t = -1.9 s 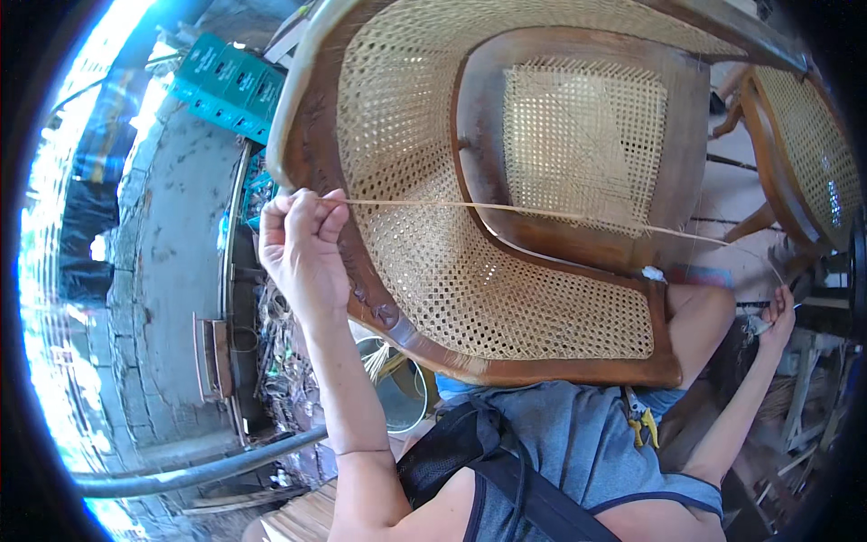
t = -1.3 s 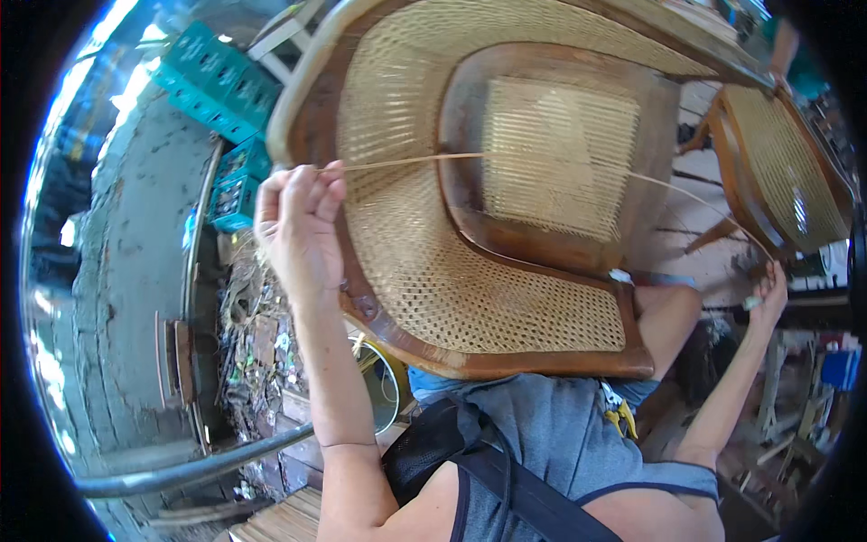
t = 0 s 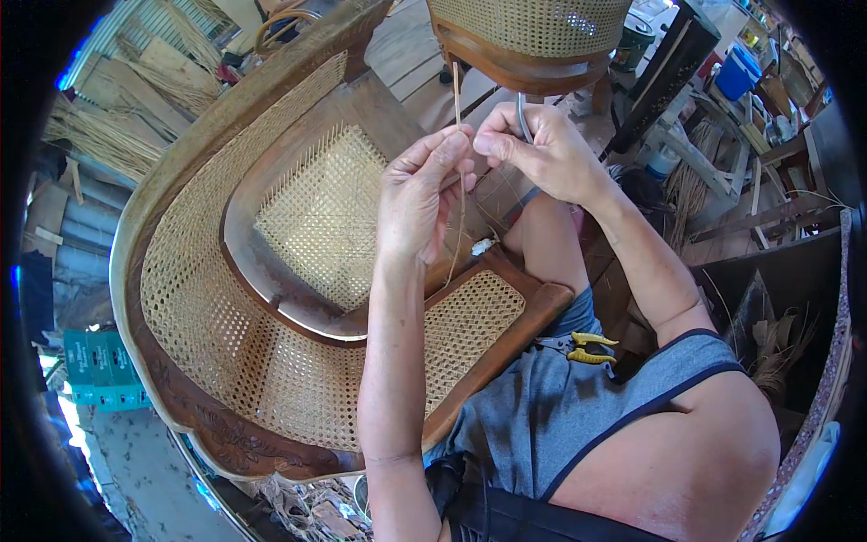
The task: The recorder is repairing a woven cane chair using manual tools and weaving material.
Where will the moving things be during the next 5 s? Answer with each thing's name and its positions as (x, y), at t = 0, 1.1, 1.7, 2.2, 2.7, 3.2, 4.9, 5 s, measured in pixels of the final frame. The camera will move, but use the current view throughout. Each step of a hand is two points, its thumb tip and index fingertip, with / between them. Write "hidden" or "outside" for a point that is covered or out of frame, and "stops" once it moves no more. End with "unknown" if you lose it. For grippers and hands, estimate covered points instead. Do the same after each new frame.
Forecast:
long thin cane strand: (462, 203) (415, 102) (412, 131) (394, 157) (366, 122) (358, 162) (362, 345) (298, 408)
small metal weaving tool with pale blue handle: (523, 119) (503, 113) (485, 204) (510, 257) (477, 172) (485, 233) (590, 197) (590, 197)
left hand: (453, 139)/(463, 131) (314, 12)/(329, 1) (347, 30)/(365, 18) outside outside (207, 37)/(216, 27) (75, 301)/(82, 274) (84, 289)/(92, 264)
right hand: (481, 143)/(481, 148) (448, 143)/(439, 114) (448, 199)/(450, 200) (494, 261)/(492, 258) (440, 205)/(433, 199) (455, 233)/(458, 231) (581, 218)/(580, 219) (585, 247)/(586, 249)

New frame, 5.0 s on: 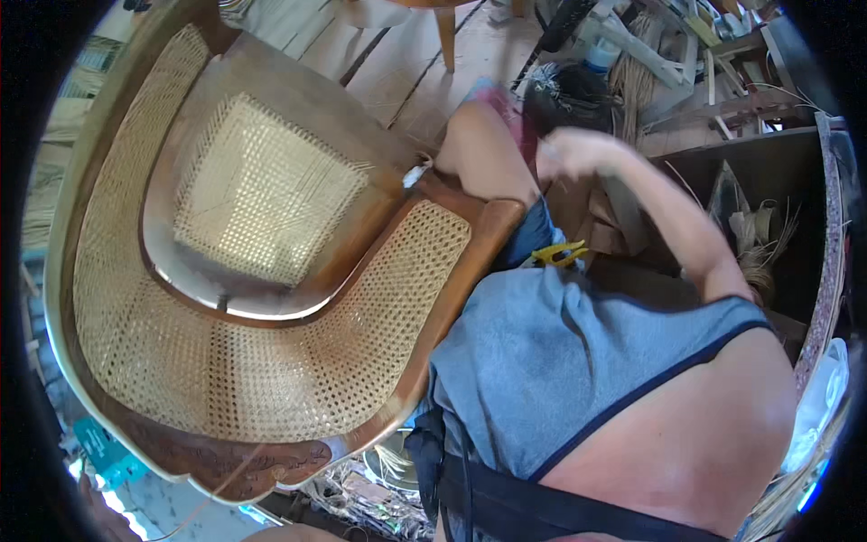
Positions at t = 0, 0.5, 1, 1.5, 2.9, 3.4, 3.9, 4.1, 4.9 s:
long thin cane strand: (282, 413) (191, 294) (186, 158) (191, 145) (192, 156) (192, 160) (244, 153) (275, 151) (411, 153)
small metal weaving tool with pale blue handle: (542, 121) hidden hidden hidden hidden hidden hidden hidden outside
right hand: (544, 175)/(546, 177) (542, 289)/(544, 282) (548, 287)/(542, 282) (554, 294)/(544, 288) (551, 289)/(541, 285) (552, 292)/(547, 288) (544, 290)/(530, 279) (539, 288)/(524, 277) (462, 1)/(449, 7)

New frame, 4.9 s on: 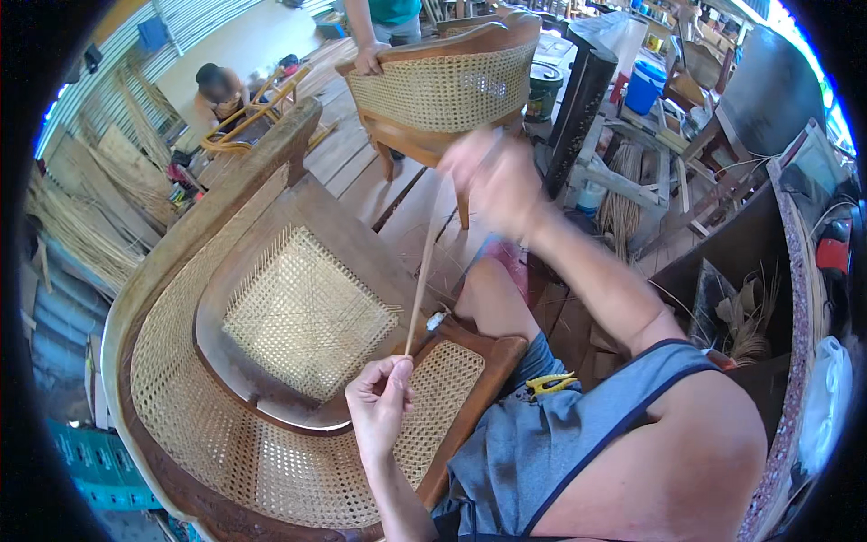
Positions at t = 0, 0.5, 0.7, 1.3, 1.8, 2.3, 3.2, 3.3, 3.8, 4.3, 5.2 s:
long thin cane strand: (423, 278) (419, 268) (393, 298) (352, 329) (354, 307) (363, 326) (349, 350) (353, 362) (337, 388) stops
small metal weaving tool with pale blue handle: (490, 149) (519, 169) (506, 131) (384, 283) (457, 188) (470, 164) (359, 329) (359, 345) (372, 376) (365, 371) (354, 364)
left hand: (402, 361)/(407, 360) (637, 387)/(631, 341) (688, 369)/(687, 340) (355, 344)/(352, 331) (308, 393)/(306, 390) (312, 439)/(314, 441) (350, 354)/(358, 353) (357, 365)/(360, 364) (334, 393)/(336, 393) stops
right hand: (459, 160)/(450, 163) (488, 153)/(483, 170) (467, 127)/(463, 140) (358, 311)/(357, 311) (434, 182)/(439, 186) (452, 163)/(454, 166) (349, 342)/(355, 343) (351, 357)/(356, 354) (357, 383)/(366, 379) (338, 375)/(343, 372) (343, 363)/(345, 362)

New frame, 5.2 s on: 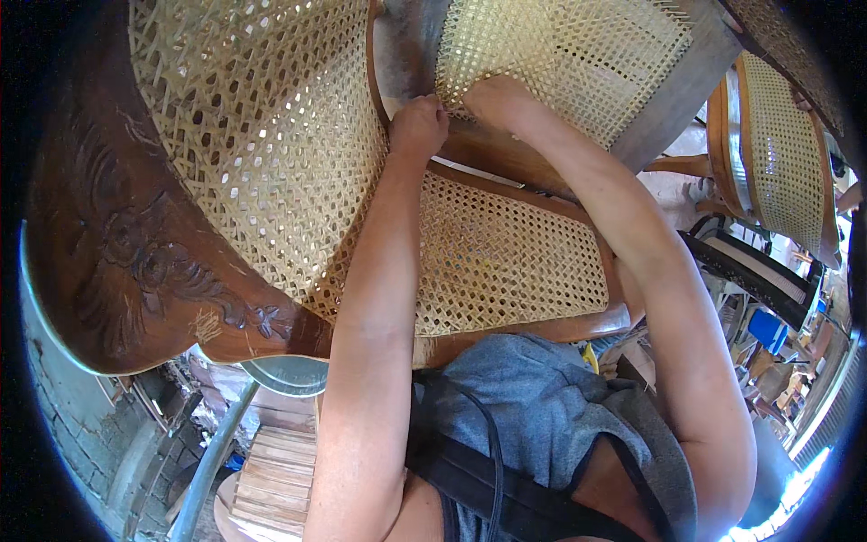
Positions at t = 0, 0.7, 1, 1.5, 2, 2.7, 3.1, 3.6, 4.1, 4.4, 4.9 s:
long thin cane strand: (450, 111) (451, 113) (454, 112) (446, 112) (447, 115) (449, 115) (444, 117) (467, 116) (461, 114) (483, 107) (456, 105)
small metal weaving tool with pale blue handle: (493, 123) (495, 124) (492, 124) (485, 144) (473, 143) (477, 144) (470, 129) (516, 119) (519, 131) (519, 136) (520, 144)
left hand: (441, 112)/(434, 109) (445, 116)/(438, 112) (448, 113)/(441, 110) (442, 112)/(433, 112) (444, 113)/(434, 111) (444, 120)/(438, 118) (428, 120)/(427, 120) (441, 123)/(440, 130) (425, 122)/(423, 124) (441, 118)/(438, 117) (452, 106)/(449, 105)
right hand: (487, 108)/(486, 109) (485, 109)/(484, 111) (488, 111)/(487, 113) (476, 125)/(479, 129) (468, 128)/(474, 139) (463, 117)/(470, 128) (461, 121)/(471, 117) (502, 113)/(515, 111) (499, 110)/(509, 106) (536, 100)/(544, 101) (497, 125)/(509, 125)

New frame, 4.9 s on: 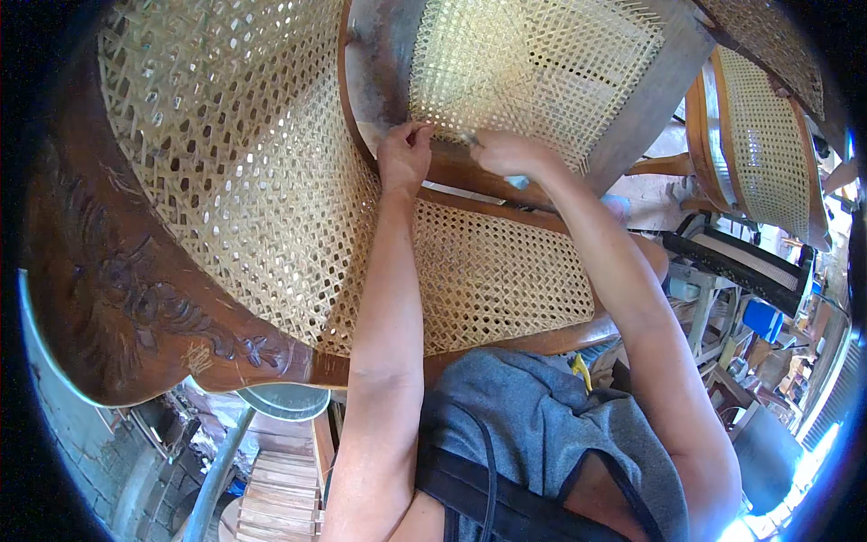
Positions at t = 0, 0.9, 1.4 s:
small metal weaving tool with pale blue handle: (496, 161) (464, 147) (472, 152)
right hand: (472, 143)/(484, 143) (457, 145)/(463, 145) (454, 144)/(466, 156)

